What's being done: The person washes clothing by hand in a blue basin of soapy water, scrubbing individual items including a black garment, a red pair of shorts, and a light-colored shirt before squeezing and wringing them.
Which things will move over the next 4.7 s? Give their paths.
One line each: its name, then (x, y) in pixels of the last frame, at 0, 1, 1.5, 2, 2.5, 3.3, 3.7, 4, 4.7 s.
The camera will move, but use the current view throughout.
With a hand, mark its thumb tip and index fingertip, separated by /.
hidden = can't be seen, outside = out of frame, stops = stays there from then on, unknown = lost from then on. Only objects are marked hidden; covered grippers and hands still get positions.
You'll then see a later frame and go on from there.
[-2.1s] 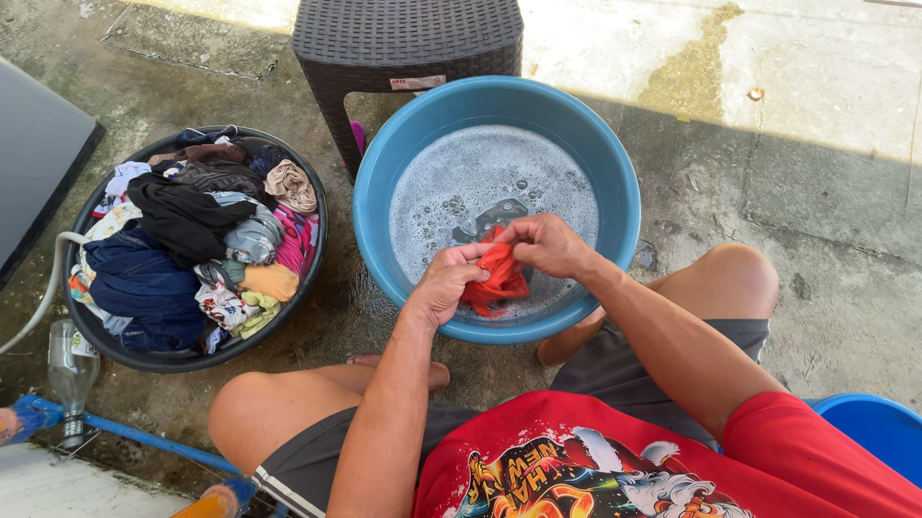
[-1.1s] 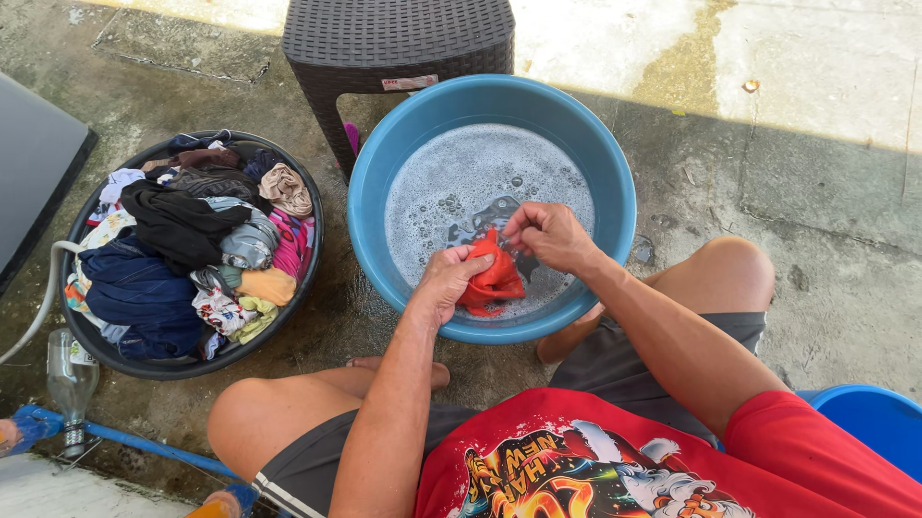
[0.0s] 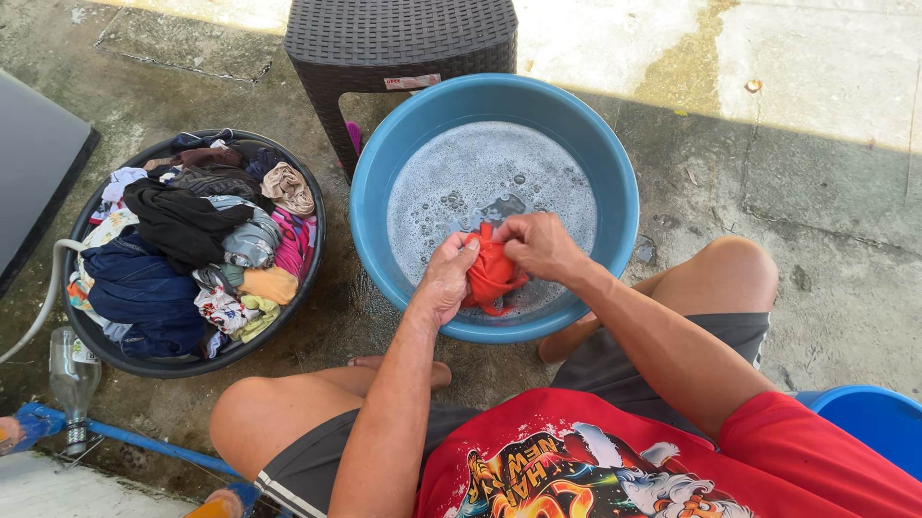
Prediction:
red shorts: (490, 269) (498, 270) (487, 259) (484, 262) (491, 241) (490, 244) (493, 253) stops
left hand: (475, 239)/(484, 242) (489, 282)/(509, 244) (480, 271)/(481, 229) (493, 237)/(496, 221) (491, 266)/(493, 210) (486, 247)/(487, 215) (484, 264)/(493, 223) (486, 269)/(497, 229) (485, 266)/(495, 232)
right hand: (506, 244)/(496, 242) (501, 258)/(493, 237) (539, 195)/(543, 194) (470, 220)/(471, 193) (506, 194)/(513, 191) (495, 195)/(489, 190) (505, 233)/(498, 228) (501, 242)/(506, 240) (500, 252)/(502, 253)

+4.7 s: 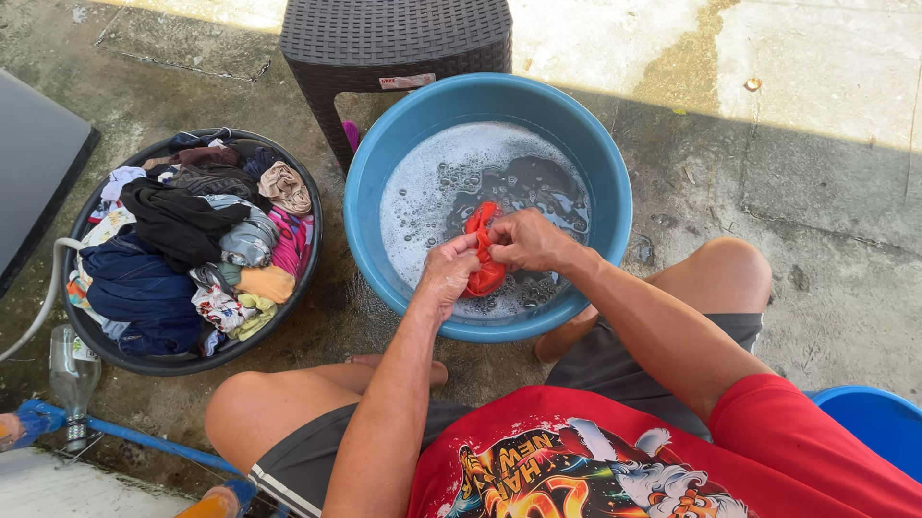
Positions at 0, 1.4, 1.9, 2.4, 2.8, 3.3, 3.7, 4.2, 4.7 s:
red shorts: (484, 255) (481, 261) (471, 255) (471, 245) (490, 264) (479, 253) (483, 255) (479, 253) (471, 241)
left hand: (480, 265)/(490, 231) (473, 233)/(485, 234) (448, 223)/(455, 216) (455, 216)/(466, 212) (476, 238)/(488, 250) (448, 217)/(466, 213) (452, 220)/(473, 215) (405, 229)/(406, 215) (438, 246)/(425, 217)
right hand: (495, 251)/(496, 252) (479, 195)/(453, 214) (481, 216)/(488, 220) (480, 255)/(481, 215) (510, 227)/(503, 225) (510, 252)/(497, 239) (516, 235)/(499, 225) (511, 213)/(504, 190) (499, 247)/(500, 245)

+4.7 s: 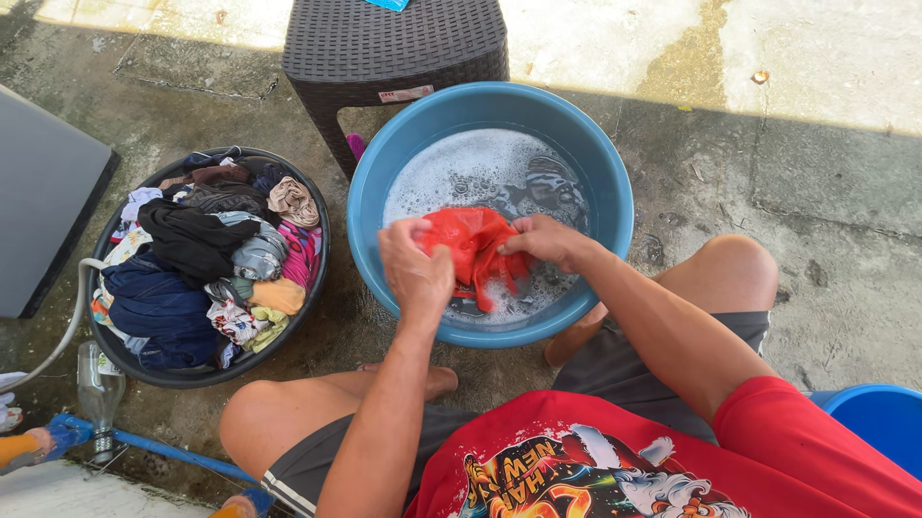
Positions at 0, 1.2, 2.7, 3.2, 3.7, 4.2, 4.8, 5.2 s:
red shorts: (471, 248) (487, 240) (477, 246) (467, 244) (525, 215) (508, 197) (491, 232) (493, 247)
left hand: (438, 254)/(424, 226) (448, 248)/(425, 238) (438, 231)/(469, 217) (413, 217)/(464, 210) (423, 226)/(440, 234) (511, 246)/(488, 241) (439, 246)/(448, 212) (460, 248)/(472, 233)
right hand: (499, 252)/(501, 250) (511, 179)/(482, 183) (503, 230)/(496, 225) (504, 239)/(501, 227) (566, 155)/(548, 168) (518, 216)/(522, 150) (548, 178)/(539, 179) (544, 196)/(549, 171)

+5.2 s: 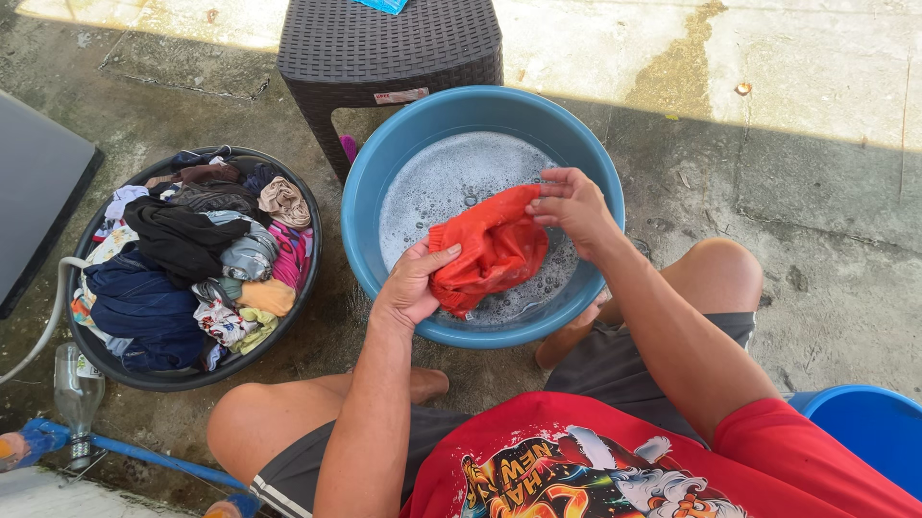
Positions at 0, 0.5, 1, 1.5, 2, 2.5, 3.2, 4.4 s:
red shorts: (488, 249) (484, 247) (481, 227) (500, 202) (476, 223) (486, 231) (472, 246) (477, 240)
left hand: (456, 249)/(468, 234) (477, 269)/(484, 218) (484, 257)/(476, 224) (492, 252)/(492, 251) (419, 204)/(436, 190) (420, 236)/(441, 206) (419, 245)/(447, 225) (443, 251)/(456, 224)
right hand: (540, 199)/(545, 175) (485, 283)/(477, 263) (490, 216)/(488, 180) (506, 211)/(508, 152) (517, 200)/(505, 189) (540, 186)/(534, 152) (531, 197)/(511, 172) (532, 197)/(527, 176)

